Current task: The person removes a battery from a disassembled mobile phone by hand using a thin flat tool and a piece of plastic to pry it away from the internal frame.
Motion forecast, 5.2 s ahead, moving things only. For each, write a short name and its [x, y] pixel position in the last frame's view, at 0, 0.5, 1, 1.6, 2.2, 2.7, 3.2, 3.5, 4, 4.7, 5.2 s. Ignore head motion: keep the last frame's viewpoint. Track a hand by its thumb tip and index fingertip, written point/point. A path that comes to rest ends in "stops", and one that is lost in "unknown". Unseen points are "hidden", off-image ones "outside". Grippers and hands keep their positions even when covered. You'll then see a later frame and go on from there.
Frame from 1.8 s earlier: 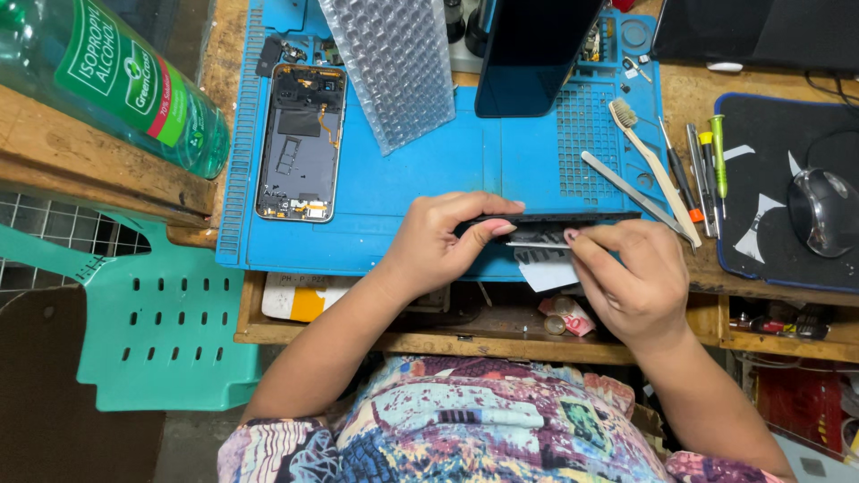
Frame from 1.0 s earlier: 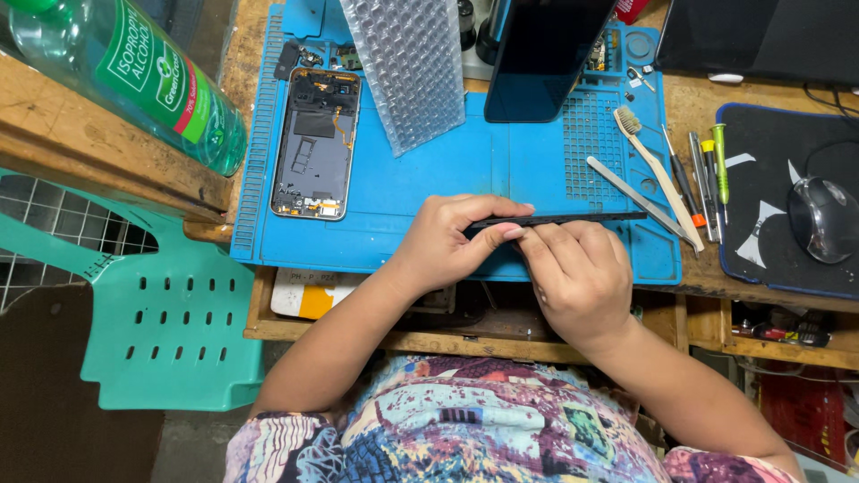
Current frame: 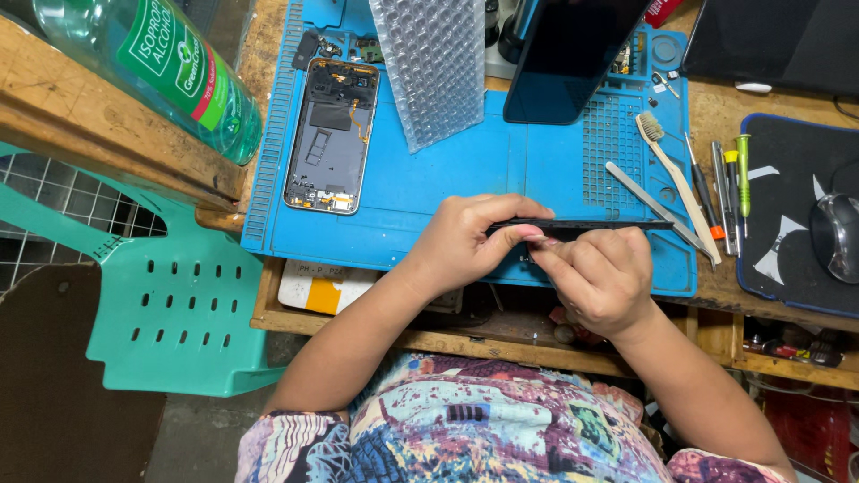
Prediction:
black phone internal frame with circuit boards: [580, 225] [577, 210] [576, 198] [579, 213] [577, 213] [578, 213] [580, 213] [565, 207] [499, 260] [499, 297] [486, 300]
flat phone battery: hidden hidden hidden hidden hidden hidden hidden hidden [517, 234] [515, 296] [506, 293]
white plastic pry card with lettering: hidden [560, 275] [558, 276] [550, 279] [543, 281] [544, 284] [549, 288] [555, 270] [571, 228] [585, 234] [583, 235]
left hand: [536, 230]/[545, 215] [533, 219]/[542, 194] [540, 207]/[546, 186] [545, 224]/[546, 205] [543, 223]/[541, 205] [542, 221]/[541, 202] [545, 223]/[542, 205] [526, 246]/[527, 204] [521, 242]/[534, 190] [496, 293]/[534, 277] [490, 304]/[501, 236]
right hand: [544, 256]/[536, 249] [560, 247]/[544, 228] [545, 231]/[545, 218] [546, 234]/[554, 246] [549, 232]/[541, 242] [549, 234]/[538, 241] [551, 238]/[539, 239] [549, 241]/[539, 233] [555, 276]/[538, 275] [591, 231]/[597, 172] [602, 218]/[606, 181]

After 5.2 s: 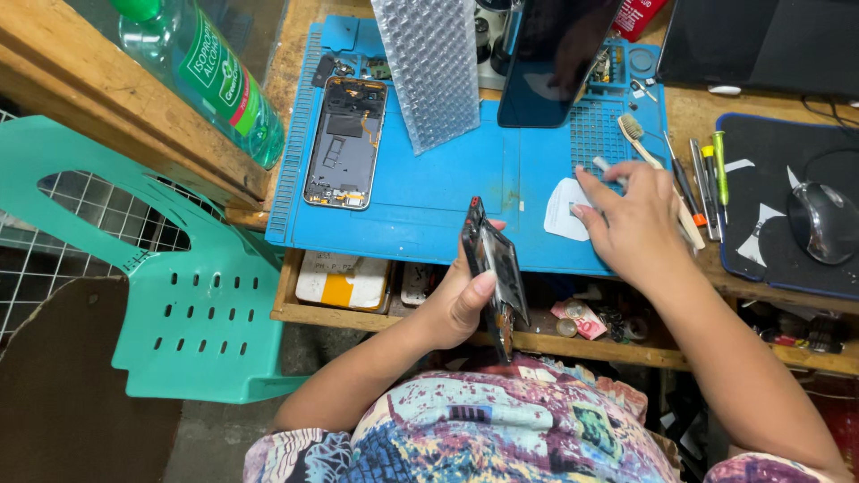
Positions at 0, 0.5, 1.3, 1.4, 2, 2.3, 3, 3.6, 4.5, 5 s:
black phone internal frame with circuit boards: [487, 279] [499, 295] [477, 282] [479, 282] [489, 281] [490, 280] [507, 321] [522, 353] [534, 351] [533, 353]
flat phone battery: [505, 272] [518, 294] [491, 278] [494, 278] [501, 267] [506, 265] [532, 336] [548, 377] [558, 383] [556, 381]
white plastic pry card with lettering: [569, 211] [530, 269] [493, 263] [496, 263] [752, 127] [731, 155] [744, 152] stops
left hand: [490, 278]/[498, 224] [501, 290]/[510, 242] [437, 228]/[497, 218] [439, 230]/[499, 221] [461, 229]/[501, 228] [465, 228]/[508, 240] [511, 307]/[544, 263] [549, 337]/[566, 275] [558, 354]/[574, 292] [553, 355]/[570, 291]
right hand: [588, 203]/[589, 169] [540, 264]/[528, 237] [514, 270]/[494, 246] [514, 294]/[495, 250] [768, 171]/[767, 148] [736, 169]/[752, 149] [552, 319]/[528, 292] [570, 354]/[574, 341] [576, 364]/[580, 342] [571, 357]/[570, 337]

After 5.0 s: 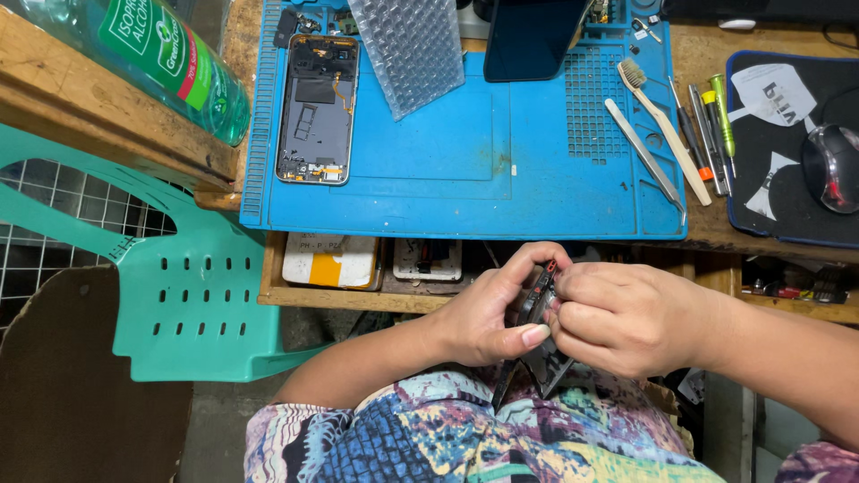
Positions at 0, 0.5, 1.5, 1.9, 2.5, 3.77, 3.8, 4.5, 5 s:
flat phone battery: [550, 362] [547, 344] [548, 347] [548, 361] [550, 361] [552, 356] stops
left hand: [545, 337]/[565, 263] [542, 323]/[554, 243] [553, 314]/[563, 250] [556, 330]/[572, 261] [545, 331]/[563, 274] stops
right hand: [566, 335]/[564, 315] [584, 323]/[551, 311] [571, 317]/[561, 305] [571, 335]/[577, 323] [573, 345]/[569, 324] [566, 339]/[563, 322] stops

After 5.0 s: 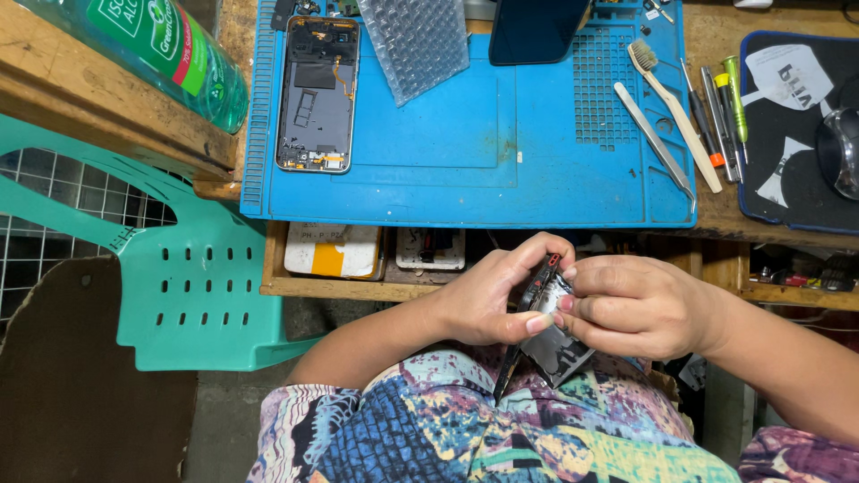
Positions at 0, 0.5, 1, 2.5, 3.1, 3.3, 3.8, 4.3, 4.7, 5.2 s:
black phone internal frame with circuit boards: [525, 326] [524, 326] [523, 326] [458, 213] [442, 134] [456, 140] [447, 137] stops
flat phone battery: [560, 342] [560, 341] [560, 339] [585, 197] [690, 118] [673, 115] [570, 177] stops
left hand: [546, 326]/[567, 266] [546, 325]/[565, 267] [542, 323]/[562, 264] [393, 144]/[427, 109] [392, 122]/[357, 82] [456, 158]/[388, 117] [502, 186]/[516, 142] [551, 217]/[556, 154] [554, 221]/[554, 152] [534, 183]/[547, 114]
right hand: [569, 325]/[571, 312] [572, 325]/[571, 315] [576, 321]/[571, 314] [592, 203]/[601, 174] [698, 132]/[728, 129] [674, 134]/[694, 132] [603, 202]/[591, 189] [616, 214]/[592, 199] [617, 185]/[606, 145] [604, 96]/[606, 148]

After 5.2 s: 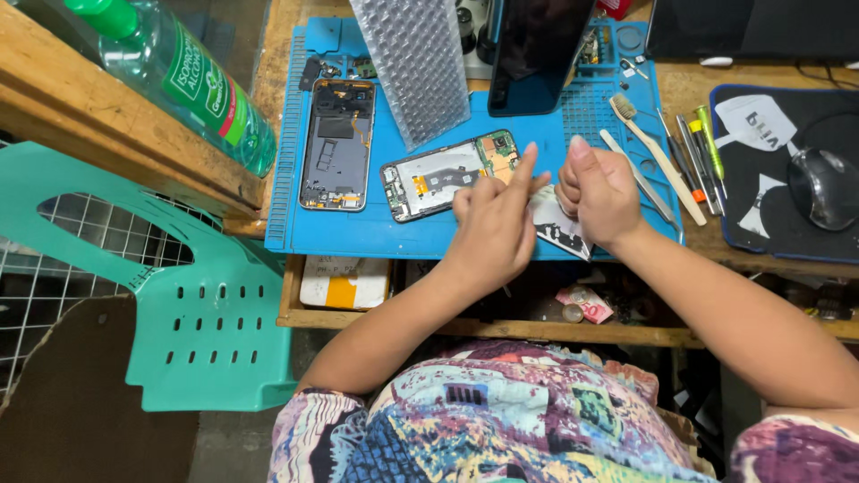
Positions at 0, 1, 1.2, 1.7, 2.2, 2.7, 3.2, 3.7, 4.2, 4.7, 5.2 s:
flat phone battery: [557, 223] [557, 223] [557, 223] [569, 204] [592, 183] [611, 213] [632, 217] [647, 246] [812, 214] [807, 201] [807, 201]
black computer mouse: [823, 189] [823, 189] [823, 189] [808, 189] [840, 175] outside stops
left hand: [529, 219]/[535, 160] [530, 256]/[537, 234] [532, 256]/[537, 234] [531, 200]/[555, 175] [568, 160]/[564, 163] [594, 168]/[597, 181] [597, 222]/[609, 185] [616, 242]/[627, 223] [580, 229]/[568, 217] [567, 260]/[558, 232] [569, 253]/[561, 234]
right hand: [584, 146]/[590, 188] [636, 74]/[620, 111] [637, 135]/[631, 126] [790, 202]/[841, 168] unknown

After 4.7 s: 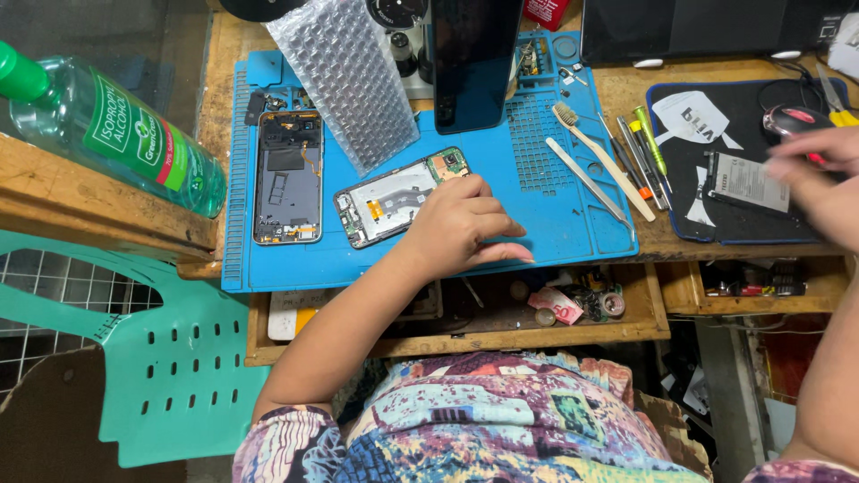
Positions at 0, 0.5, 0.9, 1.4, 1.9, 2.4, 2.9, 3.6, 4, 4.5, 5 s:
flat phone battery: [749, 182] [749, 182] [749, 182] [749, 182] [749, 182] [749, 182] [760, 183] [791, 191] stops
right hand: [763, 179]/[772, 152] [763, 87]/[750, 138] [786, 92]/[761, 152] [827, 62]/[805, 118] [814, 90]/[818, 120] [806, 124]/[803, 155] [749, 215]/[771, 150] [791, 209]/[778, 192] [752, 116]/[745, 154] outside/[839, 137] outside/[837, 131]

